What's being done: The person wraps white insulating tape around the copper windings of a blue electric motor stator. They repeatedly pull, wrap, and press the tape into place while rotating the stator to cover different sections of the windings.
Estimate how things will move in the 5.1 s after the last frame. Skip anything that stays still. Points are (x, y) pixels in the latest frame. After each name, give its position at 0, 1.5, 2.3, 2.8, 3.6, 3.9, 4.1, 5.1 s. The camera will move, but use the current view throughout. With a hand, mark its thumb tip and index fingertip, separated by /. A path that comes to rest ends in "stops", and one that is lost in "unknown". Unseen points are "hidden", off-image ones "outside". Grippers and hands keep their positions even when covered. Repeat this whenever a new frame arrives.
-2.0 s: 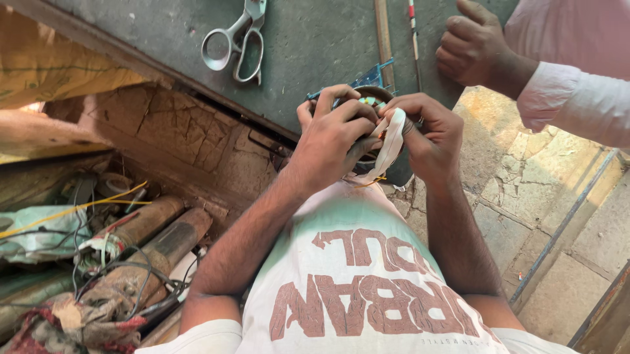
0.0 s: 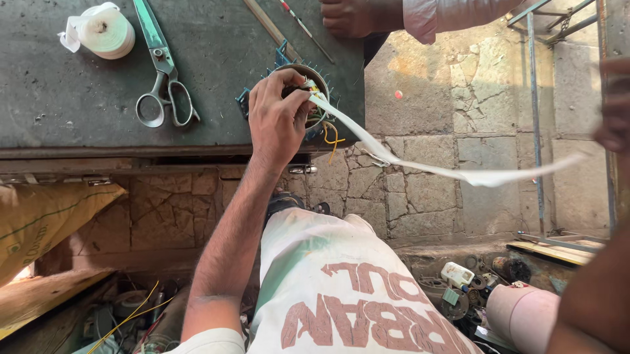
blue electric motor stator: (293, 96) (308, 95) (312, 94) (312, 95) (310, 107) (311, 107) (309, 107) (304, 104)
strip of white insulating tape: (423, 167) (358, 82) (339, 101) (347, 89) (341, 120) (339, 118) (337, 118) (328, 112)
left hand: (310, 106)/(307, 101) (323, 114)/(325, 101) (329, 110)/(331, 104) (325, 112)/(330, 103) (326, 132)/(335, 125) (324, 128)/(331, 121) (321, 126)/(330, 121) (320, 127)/(322, 116)
right hand: (607, 107)/(589, 95) (379, 45)/(381, 40) (351, 104)/(342, 92) (369, 71)/(368, 64) (349, 107)/(335, 96) (349, 109)/(335, 97) (353, 107)/(334, 98) (339, 98)/(325, 87)

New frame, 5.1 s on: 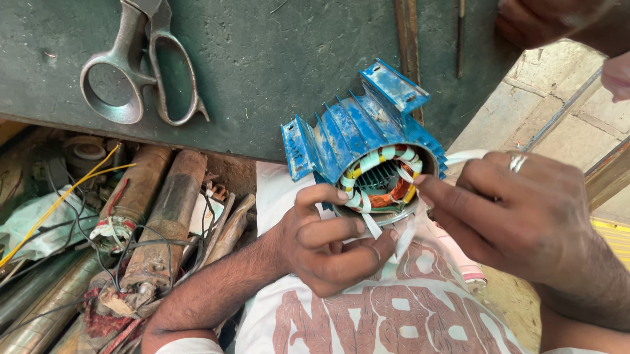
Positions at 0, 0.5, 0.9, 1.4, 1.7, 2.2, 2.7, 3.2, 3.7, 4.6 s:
blue electric motor stator: (374, 159) (370, 161) (368, 160) (369, 160) (373, 160) (370, 164) (369, 168) (369, 169) (366, 169) (370, 172)
strip of white insulating tape: (406, 234) (402, 245) (403, 243) (404, 244) (406, 245) (403, 247) (401, 250) (398, 251) (399, 249) (420, 228)
left hand: (380, 229)/(395, 240) (372, 225)/(389, 237) (377, 224)/(394, 237) (371, 225)/(392, 237) (369, 227)/(388, 236) (372, 242)/(392, 241) (373, 249)/(389, 246) (375, 250)/(386, 247) (373, 252)/(383, 251) (373, 260)/(376, 237)
right hand: (433, 208)/(425, 184) (428, 216)/(414, 192) (424, 218)/(410, 194) (423, 219)/(410, 194) (402, 214)/(399, 202) (411, 210)/(402, 189) (401, 219)/(396, 205) (396, 215)/(400, 200) (418, 211)/(431, 188) (426, 254)/(417, 248)

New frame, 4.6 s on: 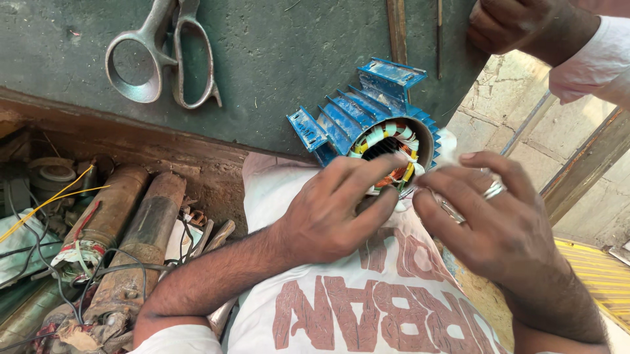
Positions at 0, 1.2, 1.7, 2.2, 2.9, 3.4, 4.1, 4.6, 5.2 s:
blue electric motor stator: (376, 136) (372, 131) (374, 133) (372, 133) (379, 131) (380, 135) (395, 153) (395, 155) (396, 164)
strip of white insulating tape: (423, 182) (503, 147) (482, 125) (470, 107) (459, 101) (410, 194) (415, 201) (436, 188) (432, 187)
left hand: (380, 221)/(385, 193) (381, 201)/(389, 186) (386, 223)/(393, 207) (375, 228)/(389, 209) (380, 223)/(397, 206) (383, 202)/(395, 194) (392, 195)/(401, 186) (393, 192)/(398, 182) (395, 187)/(396, 180)
right hand: (429, 208)/(423, 198) (473, 214)/(467, 197) (440, 176)/(432, 167) (424, 174)/(401, 154) (401, 171)/(392, 155) (414, 160)/(401, 156) (421, 180)/(417, 165) (371, 231)/(374, 213) (425, 261)/(428, 258)

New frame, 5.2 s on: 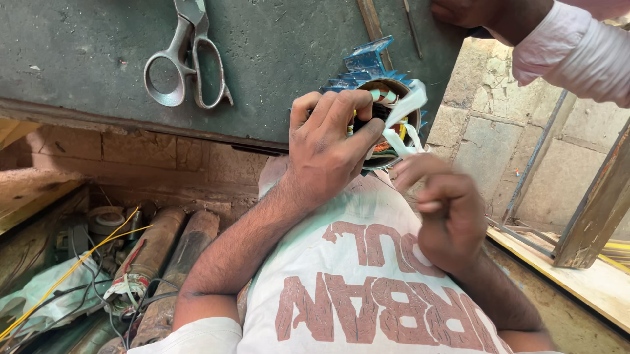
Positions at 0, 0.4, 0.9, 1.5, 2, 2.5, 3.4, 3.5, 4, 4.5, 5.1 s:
blue electric motor stator: (376, 113) (368, 115) (369, 106) (366, 95) (367, 103) (381, 102) (394, 100) (393, 99) (391, 103) (389, 104) (378, 103)
strip of white insulating tape: (406, 116) (394, 132) (400, 135) (406, 128) (401, 91) (408, 94) (410, 107) (415, 116) (413, 128) (413, 88) (437, 82)
left hand: (380, 137)/(379, 128) (373, 132)/(371, 127) (375, 138)/(371, 133) (376, 141)/(381, 134) (377, 138)/(377, 130) (391, 133)/(378, 121) (390, 142)/(384, 135) (388, 144)/(383, 138) (397, 154)/(387, 148) (410, 119)/(392, 116) (429, 128)/(405, 129)
right hand: (413, 192)/(418, 193) (421, 183)/(405, 183) (473, 121)/(470, 100) (438, 133)/(431, 138) (435, 58)/(427, 67) (422, 130)/(417, 127) (419, 113)/(438, 59) (432, 133)/(441, 67) (436, 120)/(432, 97) (393, 156)/(394, 134) (399, 154)/(403, 139)

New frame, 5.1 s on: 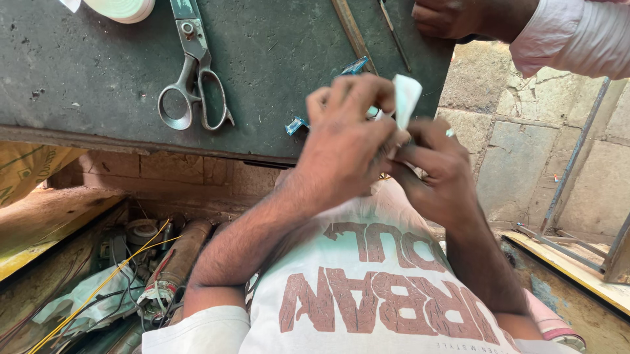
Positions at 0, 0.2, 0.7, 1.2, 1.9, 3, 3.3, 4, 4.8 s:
blue electric motor stator: (356, 123) (361, 129) (351, 127) (352, 131) (330, 106) (362, 102) (361, 108) (371, 112) (365, 99)
strip of white insulating tape: (405, 100) (392, 86) (381, 102) (383, 104) (383, 227) (471, 257) (465, 264) (508, 237) (384, 181)
left hand: (401, 142)/(382, 144) (387, 120)/(371, 118) (375, 160)/(361, 108) (362, 179)/(374, 152) (346, 123)/(343, 114) (364, 167)/(384, 148) (378, 172)/(381, 162) (402, 148)/(406, 137) (376, 221)/(390, 205)
right hand: (384, 168)/(384, 154) (372, 155)/(375, 141) (374, 136)/(384, 123) (380, 130)/(399, 125) (424, 302)/(421, 289) unknown

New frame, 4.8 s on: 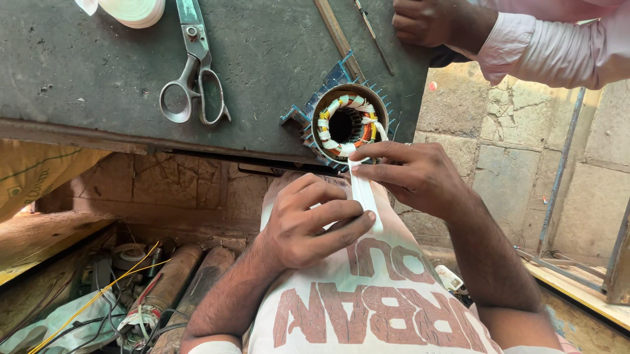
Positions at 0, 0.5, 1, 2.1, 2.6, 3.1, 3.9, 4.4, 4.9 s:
blue electric motor stator: (346, 118) (346, 118) (346, 118) (344, 130) (364, 139) (364, 143) (361, 143) stops
strip of white insulating tape: (364, 195) (361, 193) (365, 203) (389, 214) (394, 188) (402, 183) (405, 185) (402, 191) (402, 171)
left hand: (358, 232)/(369, 216) (354, 237)/(368, 218) (367, 258)/(369, 232) (385, 257)/(395, 247) (372, 178)/(367, 167) (371, 170)/(373, 163) (382, 193)/(365, 181) (379, 190)/(368, 178) (383, 189)/(377, 178)
right hand: (377, 178)/(360, 171) (374, 169)/(361, 164) (371, 174)/(367, 170) (371, 193)/(369, 184) (400, 168)/(392, 164) (404, 168)/(397, 163) (408, 169)/(399, 167) (405, 167)/(391, 175) (397, 160)/(399, 163)

